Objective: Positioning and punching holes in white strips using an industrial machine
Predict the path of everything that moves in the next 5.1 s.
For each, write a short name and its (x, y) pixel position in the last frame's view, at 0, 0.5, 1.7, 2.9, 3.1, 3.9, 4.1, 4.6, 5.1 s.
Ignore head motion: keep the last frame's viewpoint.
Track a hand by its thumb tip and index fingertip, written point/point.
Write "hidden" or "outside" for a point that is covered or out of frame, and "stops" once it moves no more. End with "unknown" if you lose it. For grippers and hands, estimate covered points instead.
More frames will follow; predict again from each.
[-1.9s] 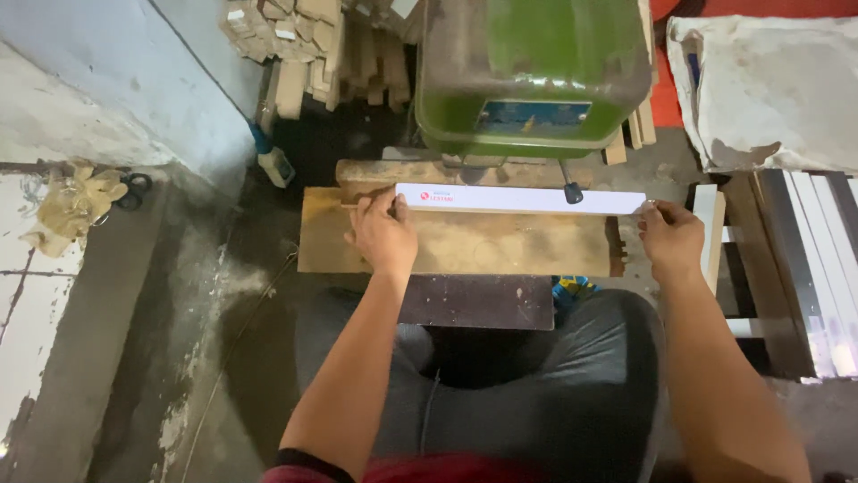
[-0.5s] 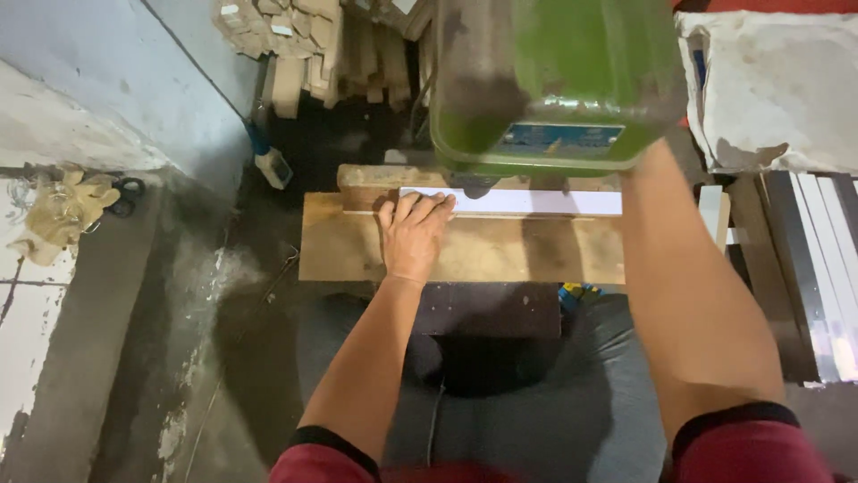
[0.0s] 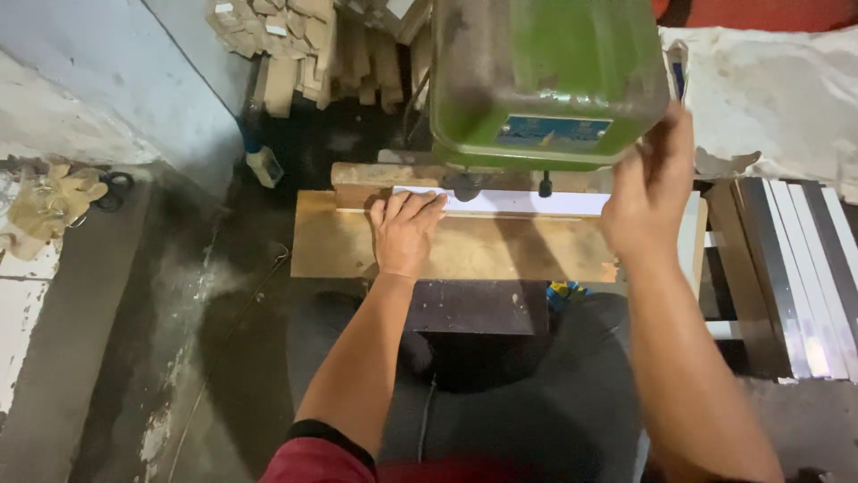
white strip with red logo: (516, 203) (516, 201) (518, 200) (567, 206) (569, 204) (545, 201) (549, 199) (567, 201) (567, 202)
machine feed lever with black knobs: (546, 184) (603, 175) hidden (560, 196) (560, 196) (557, 185) (567, 185) (592, 186) (622, 159)
right hand: (630, 148)/(630, 109) (595, 200)/(607, 177) (592, 94)/(597, 104) (686, 213)/(685, 214) (683, 212)/(685, 212) (561, 197)/(556, 212) (553, 188)/(562, 196) (580, 75)/(578, 51) (623, 172)/(624, 145)

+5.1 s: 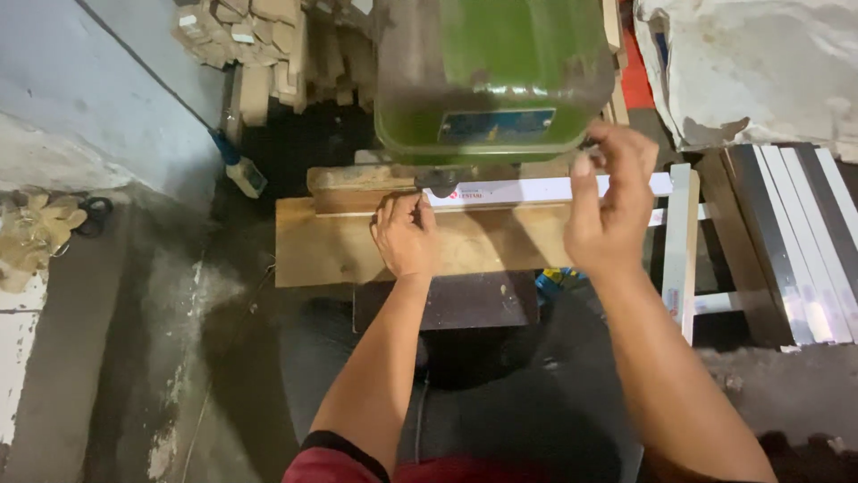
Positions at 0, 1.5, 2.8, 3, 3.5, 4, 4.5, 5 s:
white strip with red logo: (544, 190) (549, 191) (413, 204) (387, 199) stops
machine feed lever with black knobs: (589, 145) (538, 187) (544, 181) (544, 181) (544, 181) (544, 181) (541, 185) (537, 189)
left hand: (424, 201)/(420, 203) (425, 199)/(422, 205) (276, 208)/(274, 207) (249, 212)/(246, 211) (268, 198)/(250, 190) (425, 212)/(424, 192) stops
right hand: (585, 161)/(584, 132) (584, 50)/(588, 24) (542, 205)/(543, 203) (513, 203)/(516, 199) (511, 196)/(512, 194) (568, 182)/(553, 198) (526, 111)/(517, 126) (592, 30)/(583, 16)

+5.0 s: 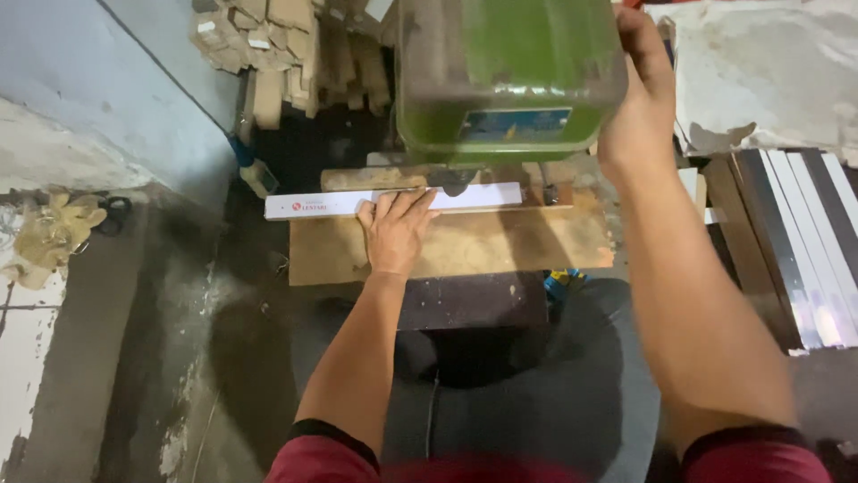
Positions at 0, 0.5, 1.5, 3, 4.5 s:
white strip with red logo: (394, 200) (392, 201) (393, 198) (349, 205) (341, 201)
machine feed lever with black knobs: (548, 189) (581, 164) (590, 151) (554, 184) hidden
left hand: (435, 213)/(433, 193) (436, 212)/(431, 192) (433, 212)/(433, 199) (235, 208)/(207, 210) (431, 224)/(436, 197)
right hand: (604, 36)/(596, 22) (590, 185)/(589, 164) (599, 159)/(593, 145) (477, 208)/(478, 201) (549, 75)/(531, 88)

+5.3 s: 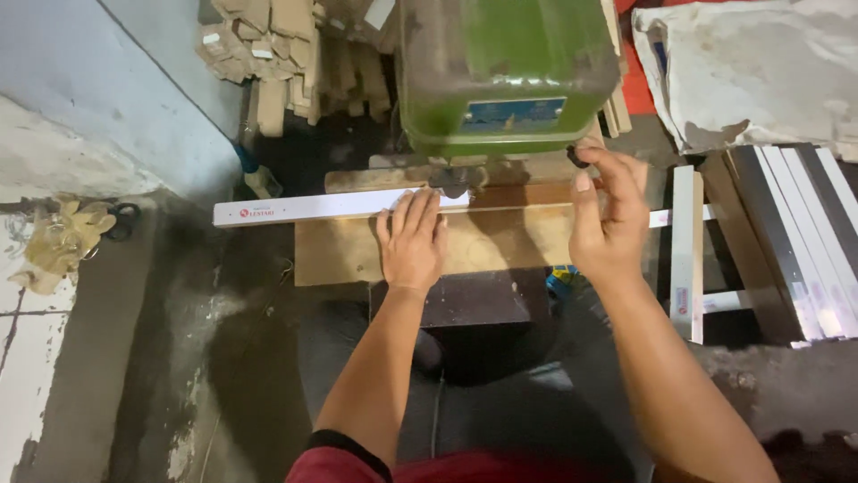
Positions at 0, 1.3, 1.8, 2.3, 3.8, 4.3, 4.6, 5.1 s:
white strip with red logo: (343, 205) (347, 201) (346, 202) (349, 195) (501, 194) (519, 191) (520, 192) (511, 192)
machine feed lever with black knobs: (578, 157) (544, 173) (558, 162) (557, 176) (557, 176) (553, 165) (589, 165) (554, 178)
left hand: (441, 222)/(438, 194) (436, 211)/(433, 195) (435, 216)/(434, 195) (271, 188)/(221, 178) (434, 200)/(431, 185) (429, 203)/(432, 184) (431, 202)/(430, 183) (422, 202)/(426, 186)
right hand: (581, 177)/(578, 155) (610, 63)/(605, 62) (557, 164)/(564, 169) (500, 200)/(497, 194) (619, 172)/(618, 166) (544, 173)/(563, 185) (554, 184)/(565, 181) (629, 204)/(625, 176)

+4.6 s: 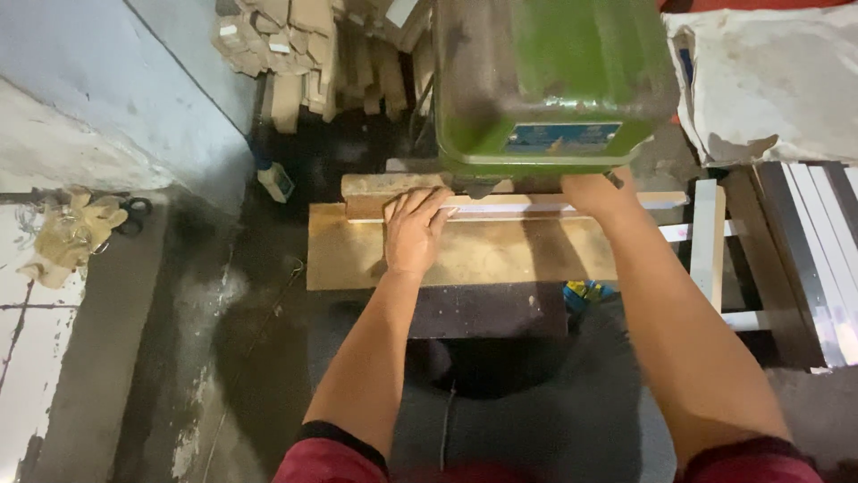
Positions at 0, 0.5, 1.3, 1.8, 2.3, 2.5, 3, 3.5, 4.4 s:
white strip with red logo: (543, 205) (530, 203) (381, 203) (383, 205) (385, 204) (387, 204) (387, 205) (390, 233) outside
machine feed lever with black knobs: (613, 178) (581, 194) (581, 194) (581, 194) (593, 190) (597, 189) (573, 186) hidden hidden
left hand: (449, 211)/(449, 192) (440, 211)/(445, 195) (460, 221)/(457, 189) (460, 209)/(460, 189) (462, 210)/(459, 191) (462, 208)/(458, 193) (459, 207)/(458, 191) (451, 253)/(469, 231) outside
right hand: (574, 195)/(586, 192) (653, 221)/(649, 192) (505, 213)/(513, 196) (522, 214)/(527, 194) (564, 190)/(562, 205) (554, 158)/(557, 157) (583, 195)/(567, 190) (550, 276)/(545, 261) outside

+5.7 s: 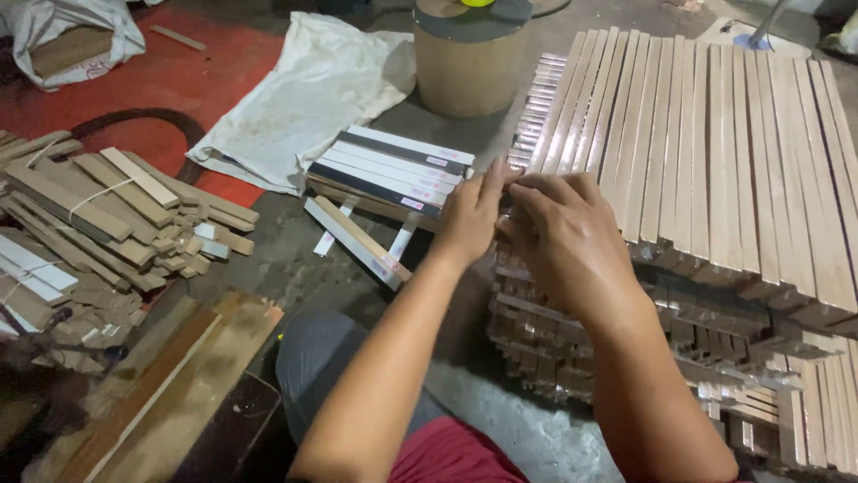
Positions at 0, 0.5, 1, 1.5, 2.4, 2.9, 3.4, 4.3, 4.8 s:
white strip with red logo: (558, 105) (556, 106) (543, 134) hidden hidden hidden hidden hidden hidden
white strip with red logo: (349, 243) (349, 243) (349, 243) (343, 234) (291, 236) (217, 357) (171, 390) (156, 405) (160, 396)
left hand: (509, 157)/(525, 180) (525, 216)/(516, 174) (344, 231)/(361, 214) (358, 261)/(362, 257) (250, 312)/(263, 311) outside outside outside (118, 432)/(100, 425)
right hand: (512, 226)/(507, 193) (491, 217)/(502, 184) (399, 240)/(393, 233) (391, 282)/(391, 266) (288, 269)/(310, 264) (231, 279)/(255, 250) (212, 308)/(225, 291) (222, 306)/(224, 300) (171, 301)/(173, 308)

